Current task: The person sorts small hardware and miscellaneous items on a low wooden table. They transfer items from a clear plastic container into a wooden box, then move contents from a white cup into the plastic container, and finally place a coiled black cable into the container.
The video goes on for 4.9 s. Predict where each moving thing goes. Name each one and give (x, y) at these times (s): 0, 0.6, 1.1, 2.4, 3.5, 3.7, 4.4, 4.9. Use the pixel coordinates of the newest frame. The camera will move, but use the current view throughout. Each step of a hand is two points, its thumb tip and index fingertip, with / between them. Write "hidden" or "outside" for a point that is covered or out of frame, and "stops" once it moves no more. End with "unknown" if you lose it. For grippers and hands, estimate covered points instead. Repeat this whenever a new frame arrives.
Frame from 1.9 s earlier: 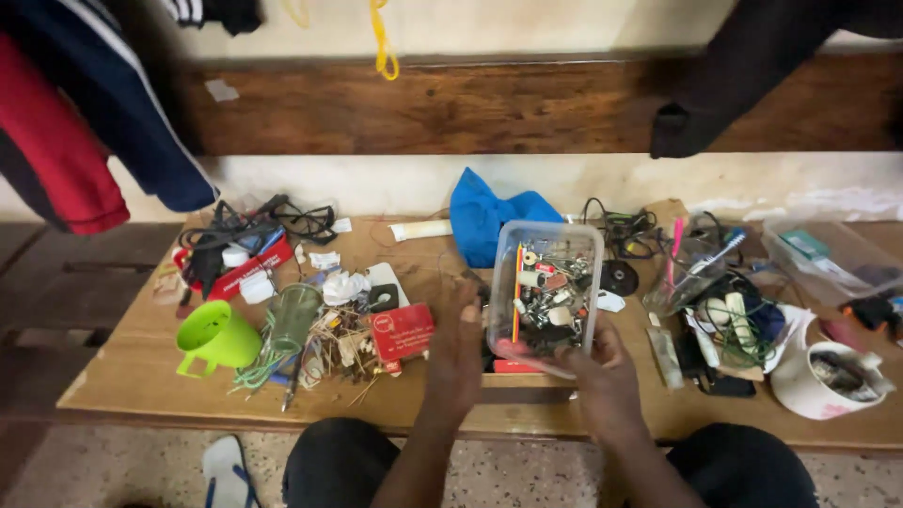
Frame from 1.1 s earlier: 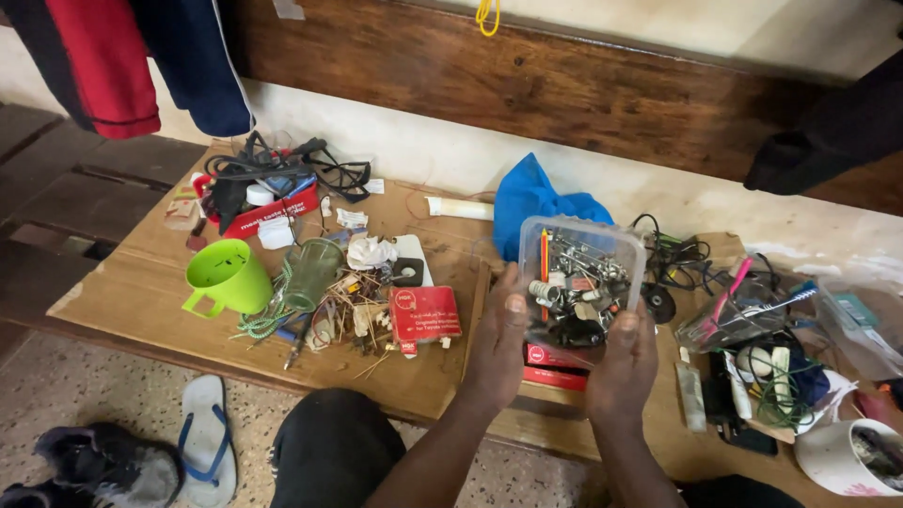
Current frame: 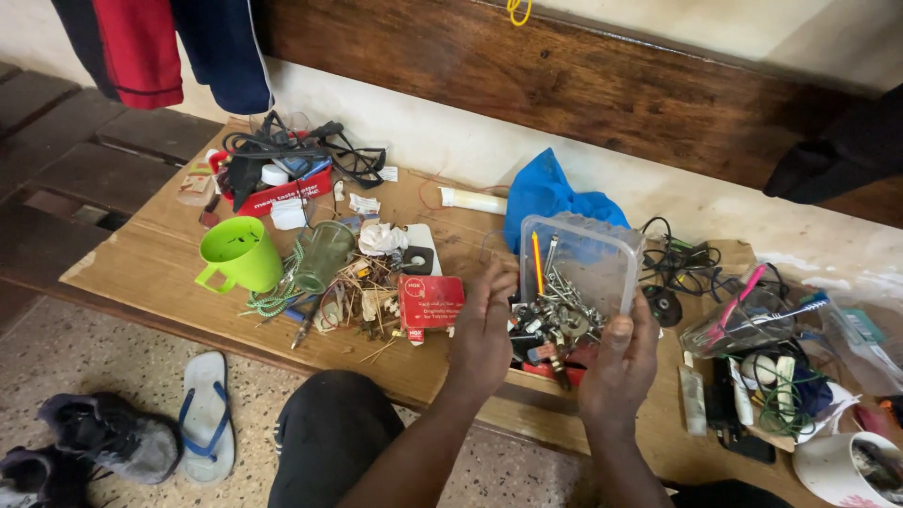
clear plastic container: (578, 289) (591, 276) (600, 274) (624, 262) (702, 331) (686, 360) (658, 372) (660, 372)
orange pencil: (538, 264) (533, 262) (512, 265) (537, 261) (537, 261) (537, 261) (516, 275) (527, 254)
left hand: (499, 295)/(498, 259) (561, 346)/(518, 268) (543, 350)/(518, 273) (505, 305)/(528, 274) (523, 292)/(520, 267) (533, 279)/(526, 275) (534, 257)/(512, 268) (519, 253)/(510, 273)
right hand: (623, 321)/(641, 294) (620, 311)/(649, 292) (620, 307)/(655, 286) (638, 313)/(687, 274) (761, 368)/(727, 355) (770, 377)/(714, 385) (728, 402)/(726, 382) (718, 393)/(708, 365)

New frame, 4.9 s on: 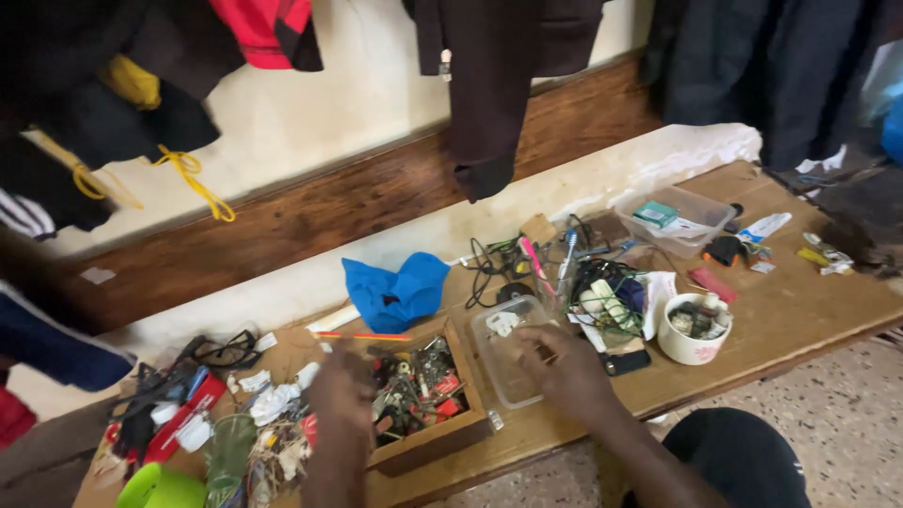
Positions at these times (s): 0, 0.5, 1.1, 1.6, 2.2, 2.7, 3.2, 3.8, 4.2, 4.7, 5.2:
clear plastic container: (514, 350) (514, 350) (514, 350) (514, 350) (492, 304) (437, 406) outside outside outside (457, 502) (441, 466)
orange pencil: (367, 336) (587, 268) (570, 259) (540, 260) stops
left hand: (351, 343)/(349, 363) (494, 365)/(500, 358) (542, 264)/(547, 257) (463, 368)/(470, 369) (440, 454)/(452, 429) (417, 443)/(416, 418) outside/(500, 470) outside/(481, 480) outside/(459, 490) (400, 466)/(404, 440) (371, 436)/(373, 407)
right hand: (518, 351)/(514, 332) (591, 287)/(585, 272) (571, 281)/(580, 248) (576, 306)/(587, 324) (535, 346)/(550, 348) (506, 411)/(514, 409) (574, 494)/(597, 494) outside (494, 418)/(497, 409) (413, 418)/(423, 424) (406, 363)/(415, 371)

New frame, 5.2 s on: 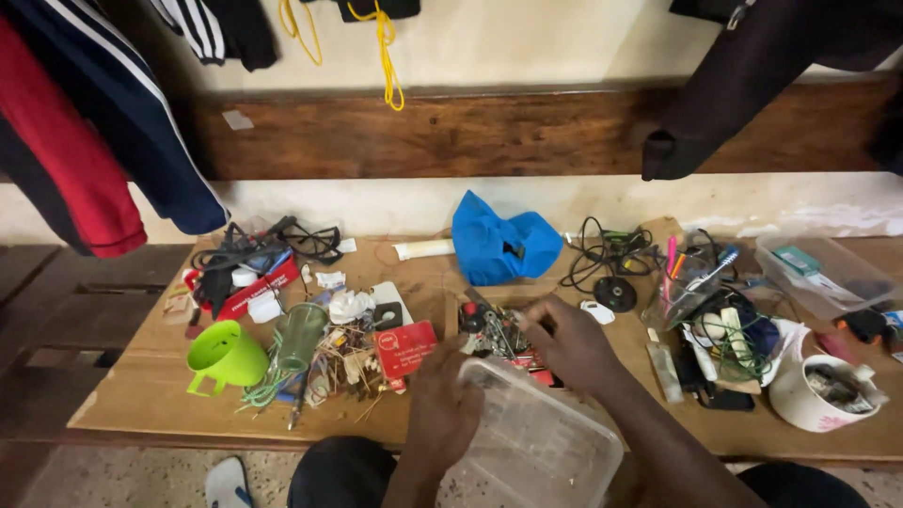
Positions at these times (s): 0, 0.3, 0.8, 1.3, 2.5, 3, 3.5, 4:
clear plastic container: (533, 440) (524, 428) (518, 431) (516, 431) (512, 436) (497, 430) (565, 443) (690, 391)
left hand: (472, 386)/(476, 357) (461, 382)/(470, 356) (457, 386)/(475, 358) (457, 386)/(474, 360) (456, 383)/(469, 356) (447, 378)/(459, 370) (495, 426)/(491, 397) (576, 429)/(554, 401)
right hand: (523, 326)/(528, 337) (473, 310)/(479, 315) (486, 294)/(484, 280) (482, 300)/(496, 316) (480, 292)/(505, 311) (590, 332)/(594, 327) (654, 374)/(626, 386) (761, 416)/(721, 413)

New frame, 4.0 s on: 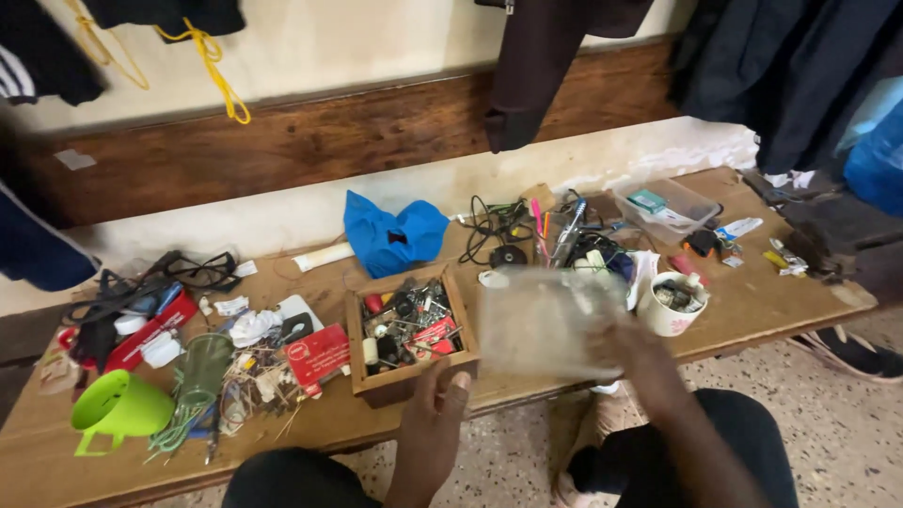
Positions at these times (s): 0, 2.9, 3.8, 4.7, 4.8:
clear plastic container: (550, 322) (528, 289) stops
white cup: (673, 302) (616, 313) (560, 347) (544, 361) (546, 360)
bunch of small squeeze tubes: hidden (627, 296) (583, 375) (538, 362) (535, 358)
right hand: (608, 328)/(585, 335) (595, 343)/(640, 277) (588, 372)/(594, 326) (523, 397)/(569, 321) (523, 395)/(572, 322)

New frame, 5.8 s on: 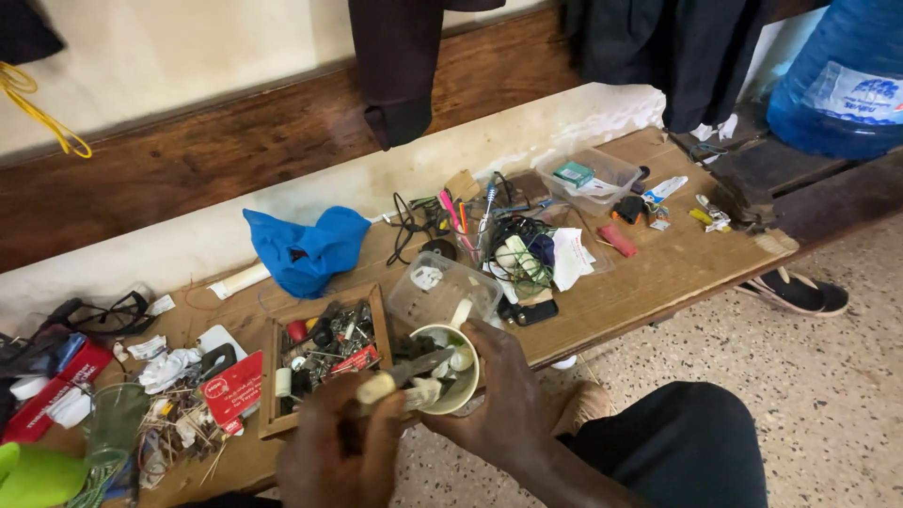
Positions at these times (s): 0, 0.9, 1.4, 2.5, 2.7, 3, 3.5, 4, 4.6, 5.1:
clear plastic container: (443, 296) (443, 296) (443, 296) (443, 296) (443, 296) (443, 296) (440, 293) (485, 359) (471, 358) (474, 358)
white cup: (440, 368) (476, 340) (589, 280) (619, 274) (610, 273) stops
bunch of small squeeze tubes: (406, 381) (390, 357) (444, 373) (452, 366) (453, 366) (477, 365) (471, 360) (448, 348) (449, 352) (437, 356)
left hand: (400, 398)/(375, 376) (361, 365)/(345, 355) (430, 361)/(418, 364) (435, 364)/(434, 347) (437, 384)/(432, 341) (469, 393)/(470, 355) (483, 381)/(461, 346) (465, 356)/(425, 324) (466, 393)/(473, 374) (495, 414)/(475, 388)
right hand: (416, 412)/(467, 326) (450, 382)/(500, 305) (546, 303)/(611, 264) (589, 282)/(620, 263) (582, 284)/(614, 241) (587, 287)/(639, 269) (487, 312)/(498, 326) (529, 351)/(539, 370) (513, 351)/(524, 360) (520, 344)/(527, 351)

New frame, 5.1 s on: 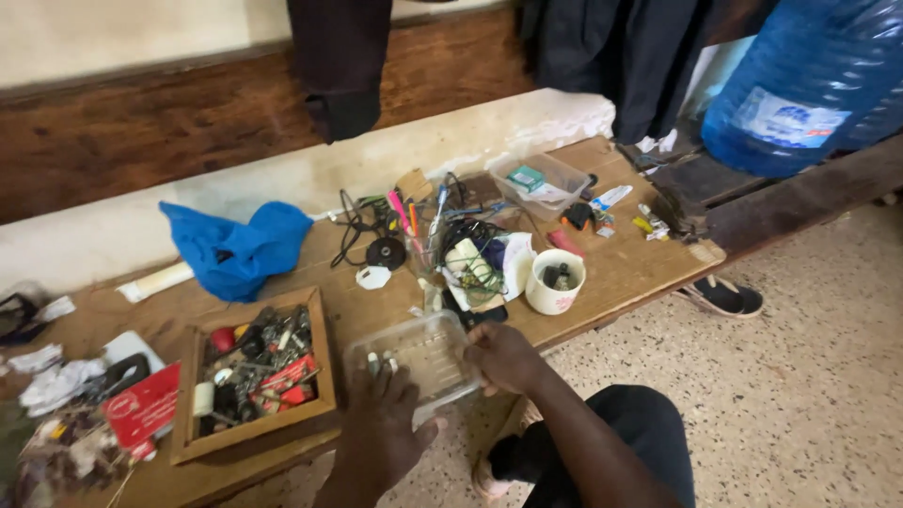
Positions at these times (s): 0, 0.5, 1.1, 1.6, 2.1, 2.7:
white cup: (556, 281) (552, 280) (587, 234) (591, 243) stops
coiled dark cable: (474, 261) (474, 261) (474, 261) (471, 252) (466, 243) (461, 238)
left hand: (436, 423)/(417, 396) (417, 418)/(407, 399) (418, 416)/(409, 398) (418, 414)/(414, 403) (419, 412)/(415, 402) (421, 422)/(418, 395)
right hand: (464, 349)/(471, 357) (528, 293)/(584, 245) (565, 239)/(618, 214) (491, 278)/(494, 273) (471, 283)/(472, 271) (452, 288)/(476, 297)

